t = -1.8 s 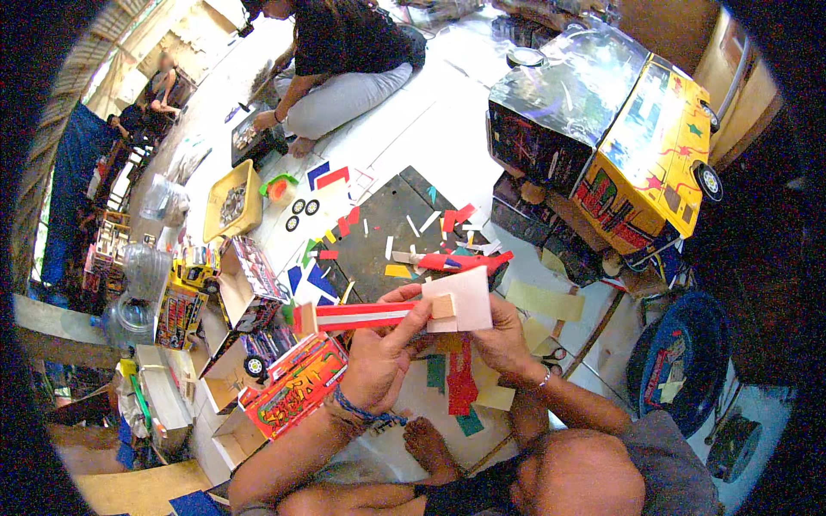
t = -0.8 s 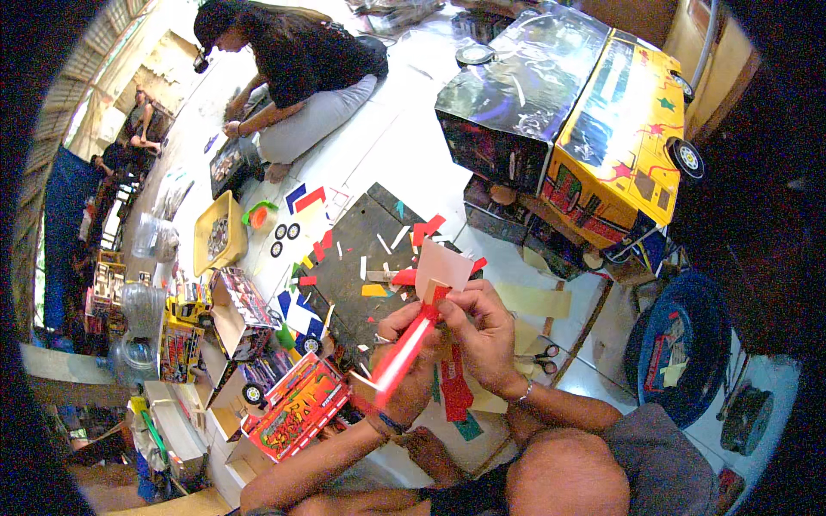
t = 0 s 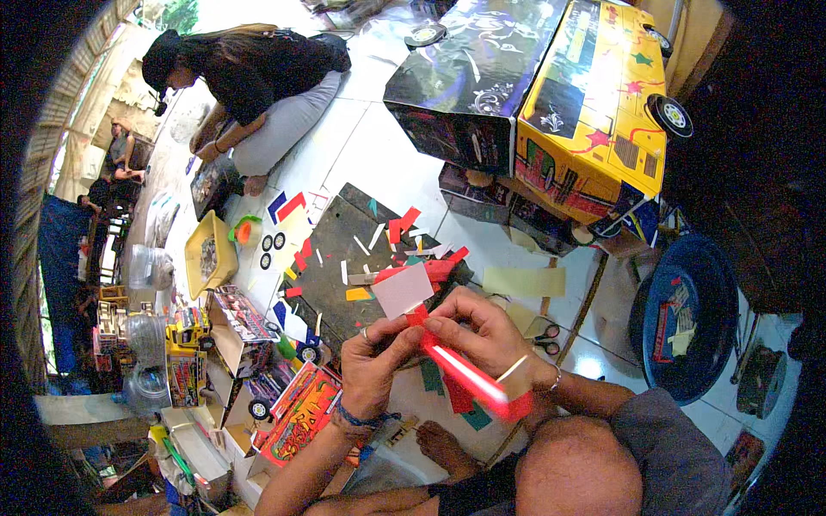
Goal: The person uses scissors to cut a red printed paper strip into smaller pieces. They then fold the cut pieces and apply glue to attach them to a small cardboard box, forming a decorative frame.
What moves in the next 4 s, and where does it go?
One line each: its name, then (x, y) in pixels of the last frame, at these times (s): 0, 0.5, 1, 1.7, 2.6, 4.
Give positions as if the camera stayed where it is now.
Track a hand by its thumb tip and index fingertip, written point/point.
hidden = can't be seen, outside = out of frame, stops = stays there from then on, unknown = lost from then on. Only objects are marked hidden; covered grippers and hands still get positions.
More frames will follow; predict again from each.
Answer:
red U-shaped cardboard frame: (454, 364) (443, 379) (438, 383) (448, 371) (424, 387) (414, 336)
left hand: (413, 333)/(414, 324) (413, 329)/(412, 327) (421, 337)/(419, 332) (422, 349)/(420, 324) (405, 330)/(407, 324) (416, 358)/(415, 349)
right hand: (435, 323)/(433, 326) (424, 341)/(423, 329) (431, 320)/(426, 312) (445, 351)/(426, 325) (450, 344)/(443, 317) (431, 323)/(398, 295)

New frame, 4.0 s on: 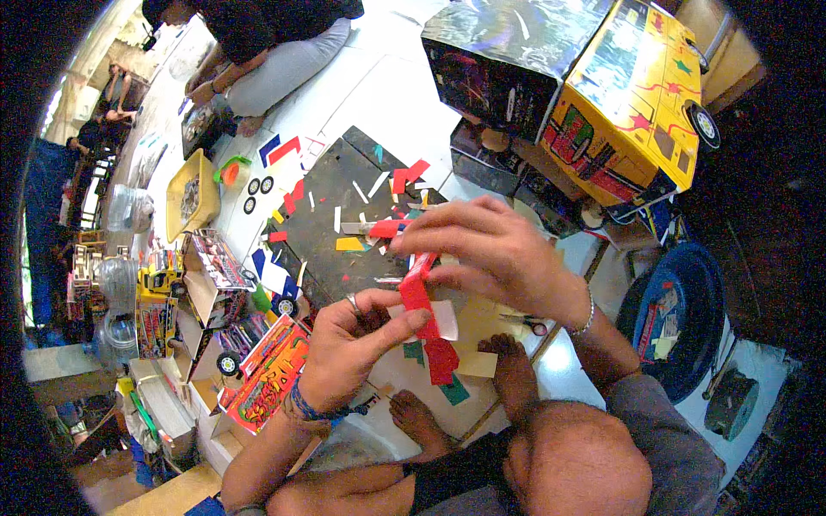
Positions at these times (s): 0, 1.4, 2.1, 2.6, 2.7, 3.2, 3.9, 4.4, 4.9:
red U-shaped cardboard frame: (417, 294) (299, 252) (292, 256) (290, 254) (292, 253) (333, 253) (382, 267) (393, 273) (400, 276)
red-handled knife: (385, 228) (430, 320) (427, 320) (426, 318) (428, 317) (477, 334) (458, 331) (460, 341) (462, 347)
left hand: (416, 320)/(414, 310) (343, 307)/(326, 289) (338, 311)/(319, 294) (335, 311)/(317, 293) (336, 309)/(320, 293) (338, 295)/(336, 276) (373, 306)/(379, 280) (378, 310)/(388, 285) (386, 314)/(392, 285)
right hand: (437, 282)/(407, 245) (434, 353)/(424, 287) (429, 352)/(422, 288) (433, 349)/(423, 287) (437, 348)/(427, 289) (478, 355)/(467, 305) (458, 356)/(447, 298) (466, 372)/(447, 306) (466, 375)/(445, 308)

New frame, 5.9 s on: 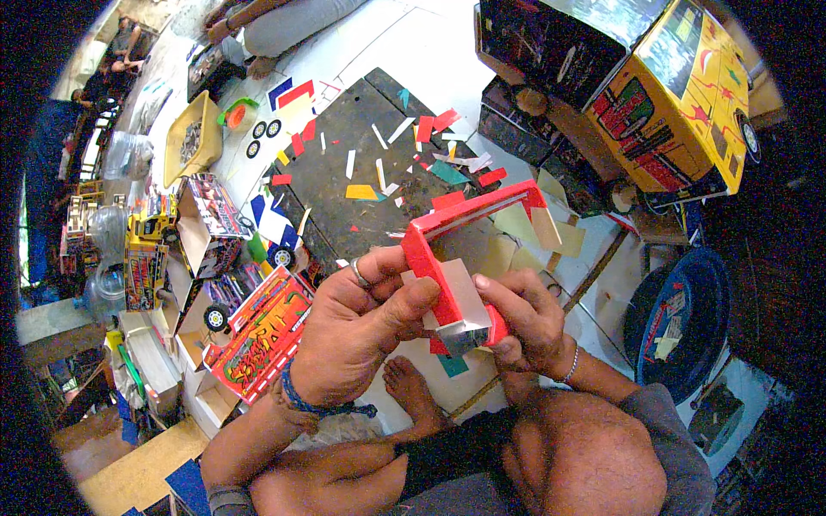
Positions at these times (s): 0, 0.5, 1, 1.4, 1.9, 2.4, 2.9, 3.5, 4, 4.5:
red U-shaped cardboard frame: (443, 230) (452, 238) (465, 245) (470, 249) (480, 258) (448, 237) (413, 209) (425, 210) (391, 211) (435, 223)
red-handled knife: (488, 332) (491, 335) (493, 333) (493, 324) (495, 316) (539, 326) (537, 289) (540, 315) (552, 268) (521, 257)
left hand: (417, 284)/(431, 251) (423, 294)/(437, 259) (433, 307)/(446, 270) (438, 308)/(447, 288) (442, 320)/(459, 285) (419, 300)/(434, 272) (410, 279)/(419, 251) (415, 267)/(429, 245) (394, 253)/(393, 233) (436, 286)/(432, 259)
right hand: (475, 352)/(469, 279) (479, 357)/(468, 286) (476, 357)/(467, 284) (480, 355)/(467, 284) (476, 347)/(472, 266) (490, 330)/(491, 278) (436, 321)/(448, 271) (456, 300)/(467, 269) (543, 273)/(524, 260) (516, 268)/(520, 242)

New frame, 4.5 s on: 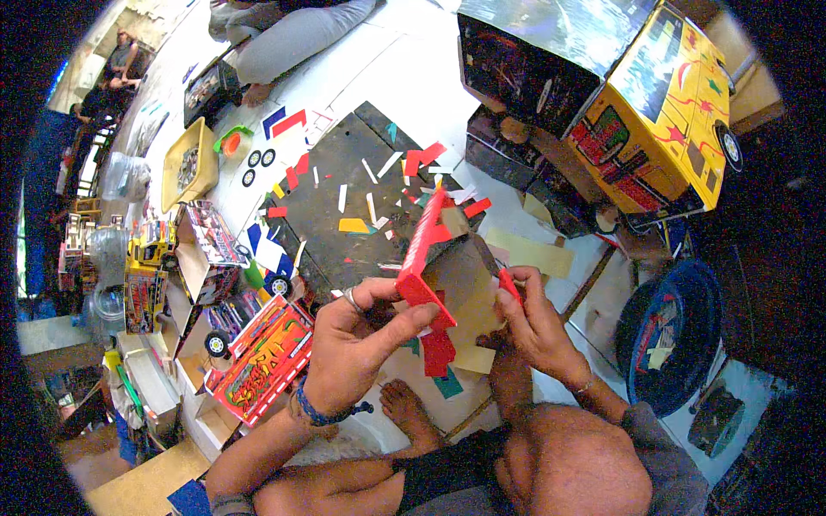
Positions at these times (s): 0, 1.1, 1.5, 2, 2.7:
red U-shaped cardboard frame: (421, 258) (406, 263) (372, 232) (399, 267) (426, 330)
red-handled knife: (507, 283) (516, 245) (511, 245) (477, 274) (486, 292)
left hand: (424, 316)/(419, 291) (416, 329)/(409, 304) (372, 278)/(375, 256) (381, 279)/(394, 267) (412, 335)/(415, 298)
right hand: (502, 294)/(506, 268) (533, 265)/(497, 219) (480, 267)/(484, 220) (428, 302)/(423, 289) (450, 323)/(447, 325)

